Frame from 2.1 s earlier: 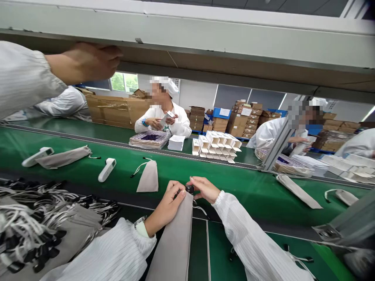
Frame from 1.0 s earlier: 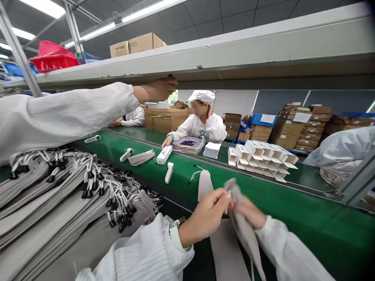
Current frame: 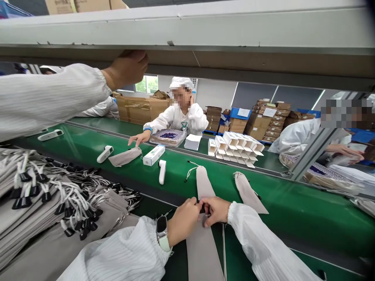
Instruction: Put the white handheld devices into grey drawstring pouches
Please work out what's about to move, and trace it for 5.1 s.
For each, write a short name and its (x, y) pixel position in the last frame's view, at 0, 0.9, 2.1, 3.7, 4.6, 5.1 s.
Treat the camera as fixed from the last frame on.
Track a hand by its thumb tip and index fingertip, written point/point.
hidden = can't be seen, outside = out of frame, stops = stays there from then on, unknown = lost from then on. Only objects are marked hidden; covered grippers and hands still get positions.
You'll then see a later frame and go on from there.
grey drawstring pouch: (202, 250) (191, 240) (263, 246) (254, 198) (270, 195) (316, 211)
stack of grey drawstring pouches: hidden hidden hidden (47, 276) (93, 280) outside
white handheld device: (162, 172) (162, 172) (211, 182) hidden hidden hidden
left hand: (199, 217)/(200, 214) (208, 218)/(205, 220) (204, 190)/(205, 192) (92, 233)/(90, 222) unknown
right hand: (207, 231)/(201, 214) (190, 176)/(193, 179) (205, 182)/(206, 180) (244, 182)/(260, 177) (243, 186)/(251, 182) (247, 184)/(256, 179)

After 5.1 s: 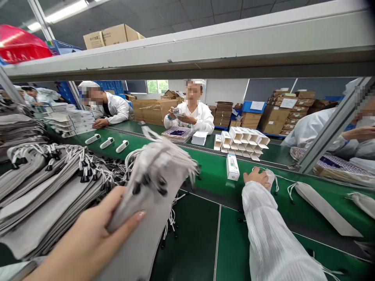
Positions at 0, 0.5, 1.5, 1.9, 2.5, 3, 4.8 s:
grey drawstring pouch: (267, 180) (292, 181) stops
stack of grey drawstring pouches: (144, 219) (220, 254) hidden hidden (224, 227) stops
grey drawstring pouch: hidden hidden hidden hidden (224, 205) (201, 189) (194, 187)
white handheld device: (156, 153) (156, 153) (199, 162) (207, 161) (227, 145) (206, 145) hidden
left hand: (124, 207)/(120, 192) (225, 280)/(233, 274) unknown
right hand: (247, 174)/(255, 170) (250, 173)/(254, 169) (206, 178)/(208, 171) (215, 176)/(214, 170) (229, 154)/(246, 139) (222, 156)/(222, 154) (224, 167)/(221, 164)

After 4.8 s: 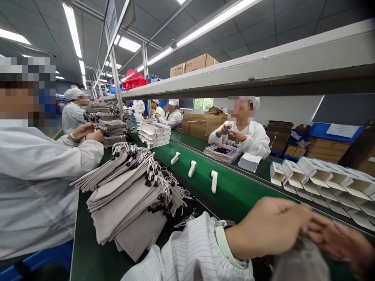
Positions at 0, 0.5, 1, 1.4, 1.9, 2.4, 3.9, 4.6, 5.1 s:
grey drawstring pouch: (302, 261) outside outside outside hidden hidden hidden hidden hidden
white handheld device: (214, 181) (214, 181) (214, 181) (214, 181) (264, 194) hidden hidden hidden hidden
white handheld device: (192, 169) (192, 169) (192, 169) (192, 169) (192, 169) (192, 169) (192, 169) (192, 169) (299, 220)
left hand: (315, 214)/(308, 238) (312, 280)/(297, 229) outside/(231, 262) outside outside outside/(289, 277) (292, 212)/(286, 235) outside outside

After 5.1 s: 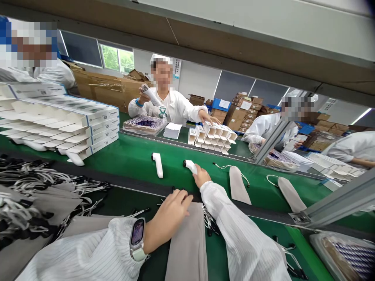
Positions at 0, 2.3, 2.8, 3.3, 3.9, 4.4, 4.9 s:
grey drawstring pouch: (189, 242) hidden (243, 182) stops
grey drawstring pouch: hidden (202, 242) (202, 242) (202, 242) (199, 238) (161, 230) (186, 217)
white handheld device: (158, 165) (158, 165) (205, 170) (210, 169) (204, 168) (186, 176) hidden
left hand: (187, 211)/(190, 207) (194, 208)/(198, 205) (187, 206)/(191, 208) (192, 207)/(190, 210) (193, 194)/(190, 200) (181, 175)/(180, 182) (183, 193)/(166, 208)

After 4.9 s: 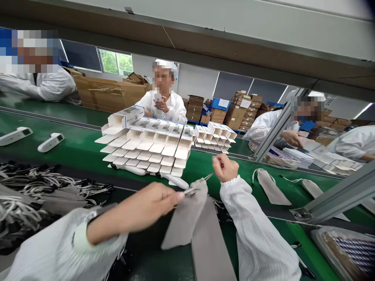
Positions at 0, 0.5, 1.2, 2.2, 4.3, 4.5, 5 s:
grey drawstring pouch: (186, 215) (215, 173) (242, 178) (242, 178) hidden hidden hidden
grey drawstring pouch: (211, 244) (211, 244) (211, 244) (202, 243) (275, 196) (283, 199) hidden
white handheld device: (176, 181) (176, 181) (176, 181) (217, 176) hidden hidden hidden
left hand: (182, 192)/(166, 206) (218, 209)/(223, 201) (193, 213)/(196, 216) (203, 207)/(201, 213) (191, 215)/(192, 219) (188, 213)/(191, 217) (206, 220)/(208, 221)
right hand: (214, 157)/(213, 162) (217, 172)/(212, 157) (212, 177)/(220, 180) (212, 188)/(214, 170) (275, 182)/(278, 178) (250, 192)/(252, 197) (258, 200)/(260, 201)

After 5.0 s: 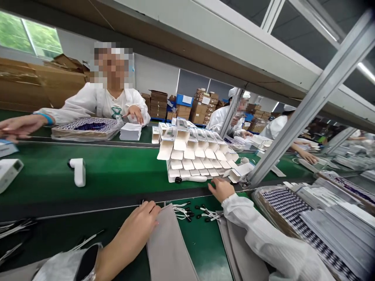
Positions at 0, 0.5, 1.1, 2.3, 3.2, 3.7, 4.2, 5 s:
grey drawstring pouch: (170, 246) (170, 246) (176, 249) (120, 264) (189, 168) (182, 172) stops
grey drawstring pouch: hidden hidden hidden hidden (168, 254) (168, 254) (141, 262) (104, 267)
white handheld device: (78, 171) (78, 171) (78, 171) (78, 171) (78, 171) (117, 165) hidden hidden
left hand: (157, 218)/(160, 218) (155, 221)/(153, 228) (160, 226)/(158, 232) (147, 199)/(146, 208) (154, 275)/(164, 262) (139, 222)/(149, 217) (137, 221)/(143, 228) (129, 196)/(127, 205)
right hand: (209, 183)/(211, 183) (200, 184)/(206, 182) (198, 191)/(198, 179) (158, 197)/(156, 219) (193, 154)/(199, 152) (154, 170)/(158, 160) (160, 169)/(170, 153) (140, 194)/(148, 208)

